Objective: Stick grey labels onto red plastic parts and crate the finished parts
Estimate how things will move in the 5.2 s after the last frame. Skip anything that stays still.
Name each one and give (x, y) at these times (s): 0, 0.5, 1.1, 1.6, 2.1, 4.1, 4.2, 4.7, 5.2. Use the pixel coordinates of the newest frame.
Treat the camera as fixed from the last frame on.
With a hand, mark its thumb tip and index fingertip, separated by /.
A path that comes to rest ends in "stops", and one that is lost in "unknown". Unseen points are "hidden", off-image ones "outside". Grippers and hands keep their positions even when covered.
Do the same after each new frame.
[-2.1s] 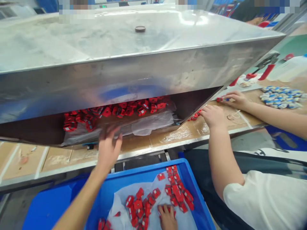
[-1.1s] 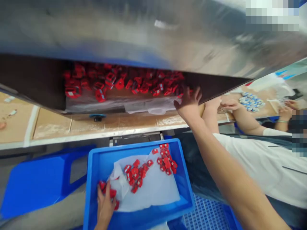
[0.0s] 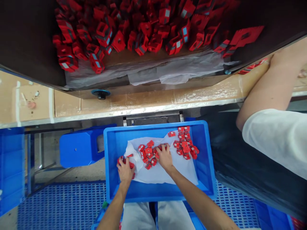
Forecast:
handful of red plastic parts: (125, 162) (125, 164) (124, 165) (141, 152) (142, 151) (149, 158) (147, 158) (149, 156) (149, 158)
handful of red plastic parts: (153, 153) (154, 152) (156, 148) (154, 146) (154, 144) (159, 146) (161, 145) (180, 133) hidden
left hand: (132, 165)/(128, 159) (128, 166)/(126, 162) (129, 167)/(127, 163) (147, 161)/(146, 153) (148, 156)/(143, 145) (147, 163)/(144, 155) (146, 162)/(143, 153) (147, 167)/(148, 153) (147, 169)/(150, 155)
right hand: (157, 155)/(156, 149) (160, 152)/(157, 149) (159, 151)/(158, 146) (155, 151)/(153, 140) (151, 156)/(148, 141) (155, 156)/(153, 146) (157, 156)/(155, 146) (172, 147)/(175, 133) unknown

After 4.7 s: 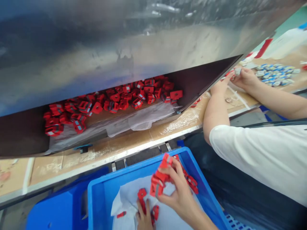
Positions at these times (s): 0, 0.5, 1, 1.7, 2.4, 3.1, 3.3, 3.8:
handful of red plastic parts: (145, 208) (147, 209) (145, 215) (105, 113) (107, 111) hidden hidden hidden
handful of red plastic parts: (190, 181) (190, 181) (183, 181) (183, 178) stops
left hand: (148, 227)/(146, 201) (149, 229)/(150, 203) (147, 225)/(149, 214) (116, 117)/(109, 108) (115, 114)/(102, 101) (172, 191)/(175, 178) (177, 188)/(177, 172) (173, 183)/(175, 174)

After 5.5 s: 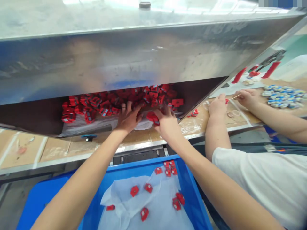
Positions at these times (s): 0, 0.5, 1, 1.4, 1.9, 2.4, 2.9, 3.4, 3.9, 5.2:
handful of red plastic parts: (154, 117) (156, 108) hidden hidden hidden hidden hidden hidden hidden hidden
handful of red plastic parts: (178, 201) (178, 201) (176, 200) (177, 203) (176, 180) (196, 207) (152, 187) (150, 178) (154, 180) hidden
handful of red plastic parts: (135, 190) (135, 190) (135, 190) (138, 188) (132, 195) (147, 207) (113, 214) (112, 208) hidden hidden
left hand: (141, 116)/(142, 104) (144, 116)/(141, 103) (147, 115)/(153, 104) (143, 189)/(149, 181) (136, 202)/(141, 194) (149, 214)/(154, 205) (115, 226)/(119, 207) (112, 211)/(112, 203) unknown
right hand: (156, 122)/(152, 113) (152, 112)/(150, 100) (175, 194)/(174, 178) (178, 205)/(177, 196) (175, 184)/(178, 175) (192, 208)/(194, 202) (155, 196)/(152, 188) (152, 186)/(150, 176) (153, 185)/(150, 176) (165, 164)/(163, 157)

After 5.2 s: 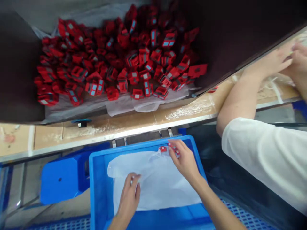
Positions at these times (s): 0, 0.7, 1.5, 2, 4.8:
handful of red plastic parts: hidden (134, 199) (161, 158) (93, 95) hidden
blue plastic crate: (149, 185) (149, 185) (149, 185) (149, 185) (156, 170)
left hand: (135, 182)/(141, 175) (135, 201)/(139, 194) (164, 165)/(165, 157) (102, 100)/(92, 89) (104, 164)/(102, 165)
right hand: (173, 148)/(170, 140) (172, 153)/(175, 146) (170, 145)/(176, 142) (173, 146)/(175, 143) (115, 48)/(120, 48)

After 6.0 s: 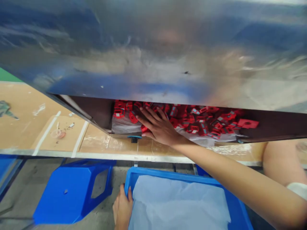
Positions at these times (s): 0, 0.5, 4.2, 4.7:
blue plastic crate: (184, 204) (181, 206) (178, 214) (179, 216)
right hand: (141, 134)/(136, 117) (142, 124)/(138, 110) (195, 124)/(197, 111) (191, 113)/(192, 105)

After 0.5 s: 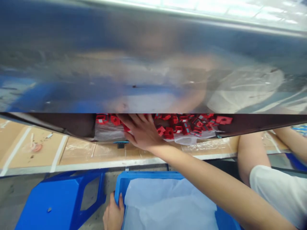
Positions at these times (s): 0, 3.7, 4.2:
blue plastic crate: (173, 206) (171, 214) (172, 215)
right hand: (126, 130)/(122, 115) (180, 124)/(181, 112) (175, 115)/(176, 106)

